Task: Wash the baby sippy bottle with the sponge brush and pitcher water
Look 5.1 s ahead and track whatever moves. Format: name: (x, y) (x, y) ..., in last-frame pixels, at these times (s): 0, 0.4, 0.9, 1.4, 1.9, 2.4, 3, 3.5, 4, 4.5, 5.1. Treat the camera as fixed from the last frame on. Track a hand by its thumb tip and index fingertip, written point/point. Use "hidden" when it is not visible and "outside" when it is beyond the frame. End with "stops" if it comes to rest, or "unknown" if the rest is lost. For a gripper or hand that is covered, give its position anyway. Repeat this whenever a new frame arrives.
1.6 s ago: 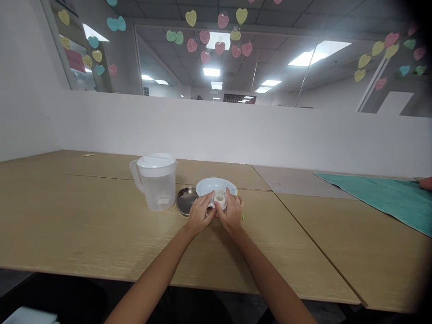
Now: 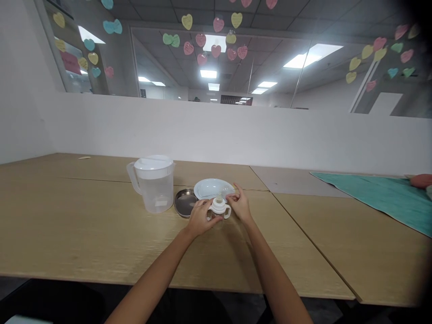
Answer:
clear dome cap: (225, 192) (216, 194) stops
white screw collar ring: (219, 204) (219, 204) (219, 204) (217, 202) (216, 201) (216, 203) (218, 204) (241, 185) (238, 187) (235, 188) (228, 194)
translucent silicone nipple: (219, 200) (219, 200) (219, 200) (217, 198) (216, 196) (216, 197) (219, 204) (243, 185) (240, 186) (236, 187) (228, 191)
right hand: (227, 197)/(234, 183) (225, 198)/(229, 186) (224, 195)/(222, 195) (214, 204)/(217, 197) (223, 200)/(219, 192) (221, 202)/(224, 186) (218, 205)/(215, 198) (252, 185)/(245, 183) (248, 184)/(242, 184) (241, 186)/(238, 186) (230, 189)/(225, 189)

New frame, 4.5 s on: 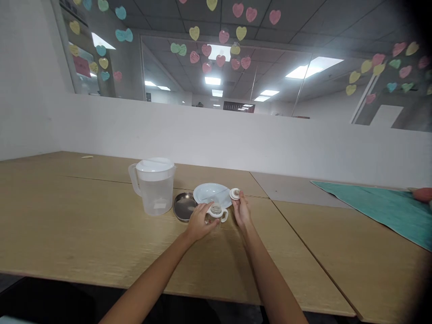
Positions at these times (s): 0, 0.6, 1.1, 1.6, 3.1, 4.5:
white screw collar ring: (235, 193) (227, 199) (231, 196) (233, 201) (205, 214) (196, 203)
translucent silicone nipple: (236, 193) (228, 196) hidden hidden hidden (230, 199)
left hand: (219, 219)/(215, 203) (219, 219)/(216, 203) (219, 219)/(216, 203) (220, 220)/(216, 203) (211, 219)/(209, 206) (202, 204)/(194, 197)
right hand: (241, 191)/(238, 192) (230, 194)/(225, 194) (234, 191)/(234, 192) (234, 193)/(233, 199) (199, 223)/(197, 219) (228, 198)/(230, 196)

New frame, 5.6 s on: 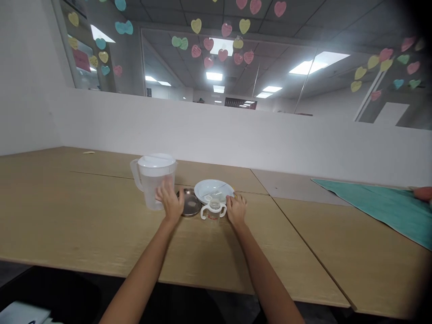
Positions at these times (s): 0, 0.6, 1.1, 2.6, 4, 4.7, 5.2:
translucent lidded pitcher: (158, 182) (164, 175) (172, 179) (188, 179) (158, 181) stops
yellow sponge brush with green handle: (236, 206) (236, 206) (236, 206) (236, 206) (236, 206) (236, 206) (239, 197)
left hand: (182, 188)/(171, 177) (175, 189)/(147, 179) (179, 191)/(167, 177) (188, 197)/(169, 180) (173, 189)/(141, 186) (216, 192)/(221, 192) unknown
right hand: (229, 197)/(228, 200) (231, 196)/(229, 198) (231, 196)/(230, 197) (229, 196)/(227, 205) (243, 195)/(239, 194) (234, 204)/(234, 208) (234, 205)/(234, 209)

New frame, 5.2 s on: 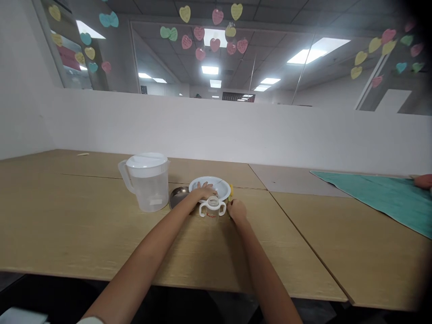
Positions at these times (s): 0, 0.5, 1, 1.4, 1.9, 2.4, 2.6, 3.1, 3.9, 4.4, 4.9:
translucent silicone nipple: hidden hidden hidden hidden hidden (203, 188) (202, 189) (197, 186) (188, 178) (191, 178) (178, 177)
yellow sponge brush with green handle: (232, 195) (230, 195) (231, 195) (230, 194) (231, 194) (234, 176) (217, 177) (220, 179) (216, 190) (212, 186) (217, 188)
right hand: (230, 203)/(230, 207) (223, 204)/(228, 207) (223, 203)/(228, 206) (223, 204)/(227, 206) (225, 203)/(228, 206) (239, 190)/(236, 189) (229, 188)/(227, 188) (232, 190)/(230, 188) (230, 194)/(227, 195) (227, 193)/(224, 193) (232, 194)/(229, 195)

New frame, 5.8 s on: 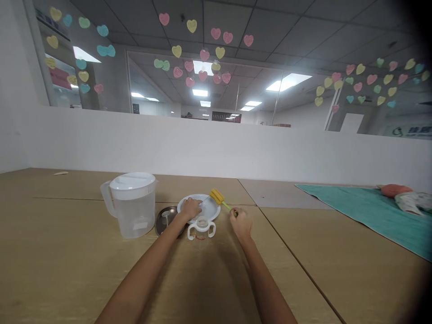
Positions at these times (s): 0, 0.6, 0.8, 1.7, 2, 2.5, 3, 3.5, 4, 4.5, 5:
clear dome cap: (200, 210) (185, 207) (183, 207) (181, 207) (177, 208) (174, 214) (173, 214) (170, 212) (172, 216) (169, 218) (169, 218)
yellow sponge brush with green handle: (221, 201) (212, 207) (208, 209) (203, 208) (206, 206) (209, 205) (210, 205) (211, 205) (210, 206) (213, 205) (216, 207)
left hand: (201, 210)/(203, 203) (187, 209)/(187, 199) (184, 210)/(184, 200) (184, 212)/(184, 201) (178, 212)/(177, 201) (170, 217)/(175, 205) (172, 218)/(173, 204) (172, 214)/(172, 205) (172, 217)/(173, 208) (190, 212)/(195, 207) (198, 205)/(200, 198)
right hand: (235, 210)/(232, 212) (227, 212)/(224, 214) (224, 216)/(221, 215) (222, 215)/(217, 210) (223, 214)/(220, 209) (225, 213)/(223, 209) (225, 212)/(223, 209) (225, 212)/(224, 210) (225, 212)/(223, 211) (226, 212)/(225, 211) (231, 213)/(230, 216)

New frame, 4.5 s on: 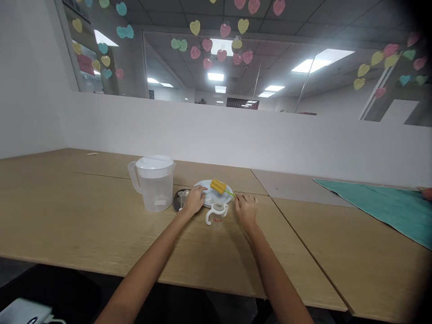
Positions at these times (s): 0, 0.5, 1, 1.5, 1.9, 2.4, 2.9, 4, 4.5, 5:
white screw collar ring: (208, 198) (208, 198) (208, 198) (208, 198) (208, 198) (200, 195) (200, 194) (193, 194) (185, 197) (190, 205)
yellow sponge brush with green handle: (225, 190) (227, 191) (230, 188) (228, 191) (218, 197) (214, 197) (215, 195) (216, 188) (220, 188) (221, 189)
left hand: (203, 194)/(207, 190) (211, 188)/(213, 182) (188, 195)/(189, 193) (193, 199)/(195, 200) (194, 198)/(195, 199) (196, 200)/(199, 192) (196, 199)/(200, 190) (196, 199)/(195, 189) (187, 199)/(188, 192) (190, 206)/(190, 200)
right hand: (238, 197)/(236, 196) (242, 198)/(241, 201) (245, 198)/(243, 200) (239, 200)/(237, 196) (231, 202)/(227, 197) (228, 201)/(224, 197) (234, 202)/(226, 196) (234, 201)/(227, 193) (240, 199)/(234, 192) (240, 199)/(234, 192)

